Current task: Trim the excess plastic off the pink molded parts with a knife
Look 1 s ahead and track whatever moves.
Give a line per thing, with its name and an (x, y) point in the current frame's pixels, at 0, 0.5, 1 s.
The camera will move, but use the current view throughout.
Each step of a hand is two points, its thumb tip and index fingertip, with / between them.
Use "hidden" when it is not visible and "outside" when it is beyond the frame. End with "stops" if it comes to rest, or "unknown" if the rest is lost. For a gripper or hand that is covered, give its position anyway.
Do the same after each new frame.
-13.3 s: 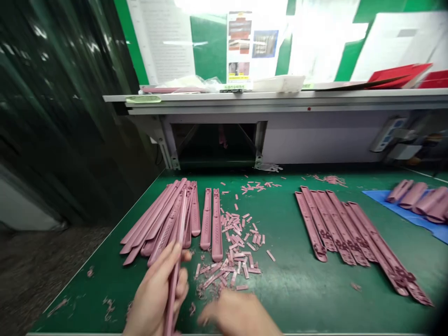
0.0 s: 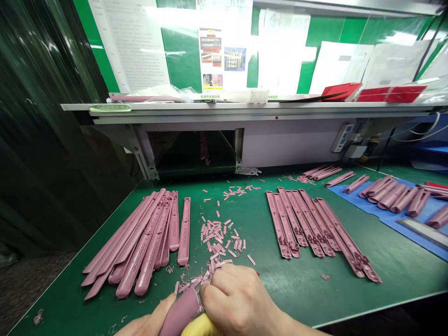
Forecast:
yellow-handled trimming knife: (201, 326) (198, 323) outside
right hand: (202, 301)/(214, 312) (188, 312)/(209, 310) (189, 335)/outside

